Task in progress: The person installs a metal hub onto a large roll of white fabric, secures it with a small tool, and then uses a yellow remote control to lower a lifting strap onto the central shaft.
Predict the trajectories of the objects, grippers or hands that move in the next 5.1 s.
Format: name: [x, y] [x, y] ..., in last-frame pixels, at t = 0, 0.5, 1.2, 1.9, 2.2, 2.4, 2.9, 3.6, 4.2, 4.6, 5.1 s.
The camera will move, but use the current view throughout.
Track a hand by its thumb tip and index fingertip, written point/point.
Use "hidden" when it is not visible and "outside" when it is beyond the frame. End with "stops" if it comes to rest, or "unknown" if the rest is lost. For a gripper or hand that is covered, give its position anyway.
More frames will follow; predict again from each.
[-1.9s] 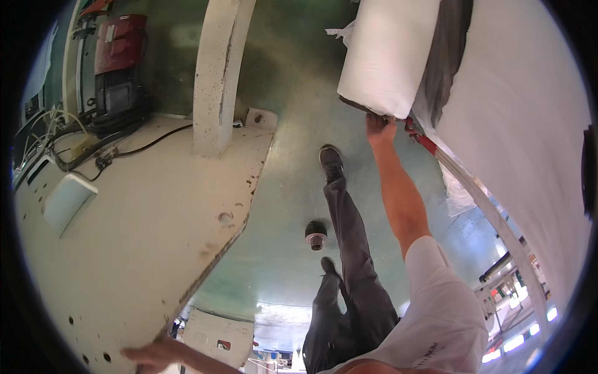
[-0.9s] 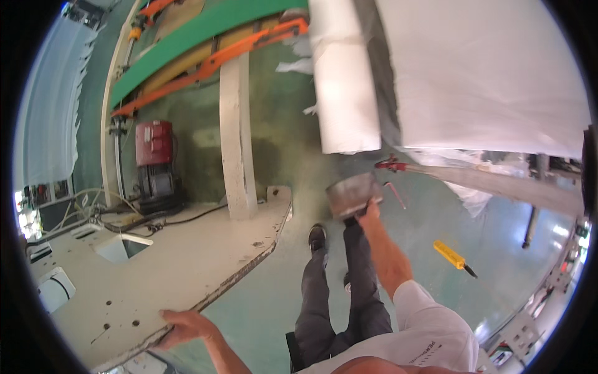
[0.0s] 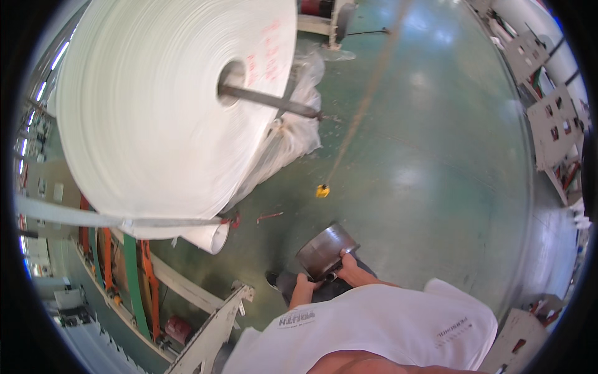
large flanged metal hub: [328, 251] [398, 179] [347, 128] [338, 121] [334, 118] [330, 116] [319, 116] [261, 100] [269, 113] hidden hidden
long steel shaft: [270, 101] [270, 101] [270, 101] [270, 101] [270, 101] [270, 101] [270, 101] [270, 101] [292, 112] [298, 120] [280, 108]
left hand: [307, 268]/[317, 263] [376, 182]/[376, 183] [339, 144]/[339, 143] [342, 142]/[342, 142] [340, 137]/[343, 141] [337, 134]/[339, 138] [329, 133]/[331, 132] [272, 115]/[275, 118] [266, 126]/[269, 121] unknown
right hand: [341, 249]/[333, 249] [415, 187]/[410, 182] [365, 116]/[358, 119] [355, 109]/[352, 115] [355, 105]/[351, 112] [351, 102]/[347, 109] [339, 101]/[335, 107] [298, 97]/[302, 105] [300, 119]/[300, 126] [307, 116]/[311, 126] [306, 107]/[311, 115]

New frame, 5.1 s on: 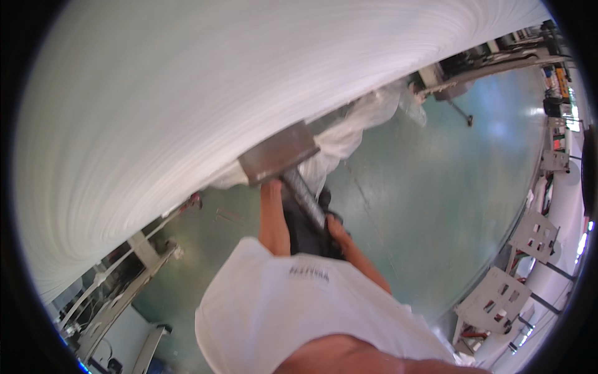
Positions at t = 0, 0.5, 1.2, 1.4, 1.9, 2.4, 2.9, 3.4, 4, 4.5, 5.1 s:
small metal locking collar: [248, 282] [248, 282] [248, 282] [248, 282] [248, 282] [248, 282] [248, 282] [248, 282] [245, 276] [256, 312] [320, 363]
yellow pendant remote control: [284, 250] [284, 250] [284, 250] [284, 250] [284, 250] [289, 285] [262, 294] [283, 277] [301, 272] [277, 265] [277, 265]
long steel shaft: [305, 198] [294, 182] [302, 193] [301, 195] [306, 205] stops
right hand: [328, 216]/[326, 220] [326, 215]/[323, 216] [309, 221]/[309, 215] [308, 221]/[307, 216] [324, 250]/[324, 237] [269, 340]/[259, 334] [280, 311]/[280, 306] [298, 290]/[300, 291] [323, 292]/[324, 286] [311, 318]/[314, 311] [308, 362]/[306, 354]

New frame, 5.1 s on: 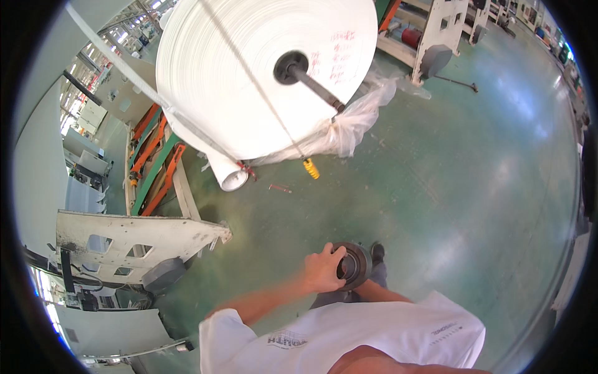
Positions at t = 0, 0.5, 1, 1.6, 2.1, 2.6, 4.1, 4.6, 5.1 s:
small metal locking collar: [349, 266] [406, 182] [379, 133] [354, 119] [343, 114] [326, 97] [299, 79] [293, 73] [292, 73]
left hand: [341, 278]/[342, 255] [402, 184]/[380, 150] [370, 125]/[368, 135] [347, 113]/[347, 126] [340, 107]/[337, 119] [324, 98]/[327, 106] [293, 94]/[298, 90] [287, 89]/[291, 85] [299, 99]/[304, 106]
right hand: [334, 279]/[330, 258] [417, 166]/[398, 165] [397, 126]/[388, 127] [369, 121]/[361, 122] [361, 120]/[353, 121] [344, 96]/[344, 102] [324, 106]/[330, 108] stops

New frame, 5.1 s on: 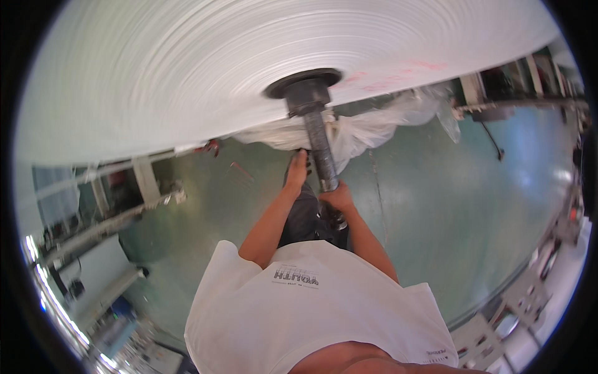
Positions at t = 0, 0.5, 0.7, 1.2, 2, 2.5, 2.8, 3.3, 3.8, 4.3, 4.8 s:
red hex key: [241, 170] [241, 170] [241, 170] [242, 168] [229, 184] [346, 150] [331, 123] [338, 108] [347, 100] [318, 128] [308, 133]
yellow pendant remote control: hidden hidden hidden [303, 250] [288, 237] [267, 219] stops
long steel shaft: [322, 157] [312, 153] [310, 169] [310, 169] [310, 169] [321, 162] [322, 155] [320, 150] [320, 146] [319, 147] [326, 147]
left hand: [298, 151]/[301, 153] [232, 228]/[236, 230] [230, 222]/[232, 221] [290, 267]/[296, 265] [245, 213]/[248, 207] [335, 158]/[336, 159] [338, 160]/[323, 159] [338, 159]/[323, 160] [337, 161]/[325, 155] [339, 155]/[323, 152] [345, 159]/[328, 159]
right hand: [322, 194]/[337, 181] [306, 190]/[312, 177] [271, 194]/[273, 186] [248, 175]/[251, 170] [242, 194]/[242, 197] [361, 165]/[360, 161] [349, 133]/[349, 128] [358, 114]/[356, 112] [363, 97]/[359, 95] [318, 120]/[312, 126] [315, 148]/[308, 146]

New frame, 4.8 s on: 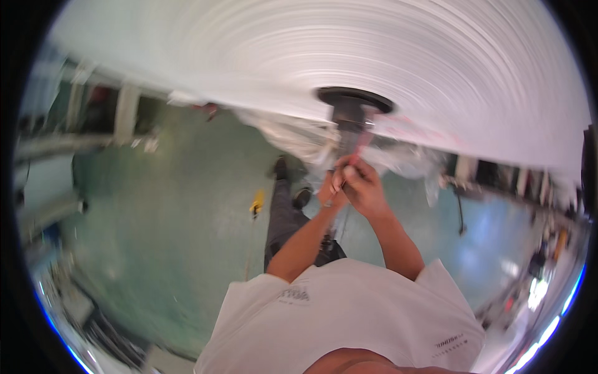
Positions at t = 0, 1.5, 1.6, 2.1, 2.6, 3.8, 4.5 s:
red hex key: [358, 151] [323, 148] [328, 152] [387, 149] [375, 135] [375, 126] [372, 152]
long steel shaft: [343, 166] [335, 174] [336, 170] [332, 175] [333, 176] [335, 169] [336, 169]
left hand: [350, 184]/[333, 176] [339, 173]/[328, 168] [337, 173]/[326, 166] [341, 176]/[324, 161] [343, 177]/[327, 166] stops
right hand: [354, 168]/[344, 162] [328, 141]/[320, 140] [331, 144]/[321, 142] [390, 162]/[386, 165] [383, 143]/[382, 145] [386, 129]/[382, 128] [372, 157]/[370, 168]

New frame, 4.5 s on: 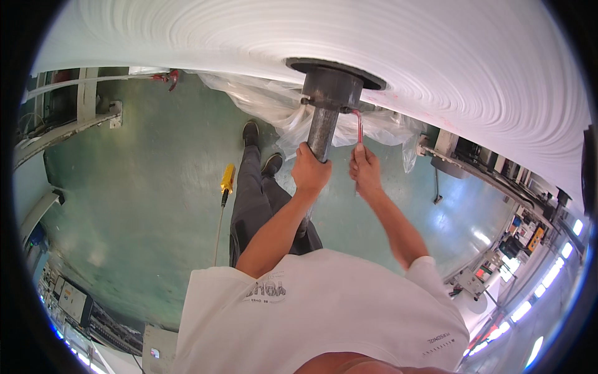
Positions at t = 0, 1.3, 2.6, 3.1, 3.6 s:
red hex key: [360, 138] [364, 115] [349, 128] [380, 149] [348, 202]
long steel shaft: [317, 154] [316, 155] [316, 155] [315, 166] [311, 177]
left hand: [325, 160]/[308, 150] [326, 163]/[309, 150] [326, 162]/[309, 151] [308, 168]/[285, 154] [205, 267]/[185, 264]
right hand: [360, 145]/[356, 156] [378, 126]/[375, 132] [357, 142]/[355, 154] [385, 173]/[381, 179] [346, 204]/[345, 193]

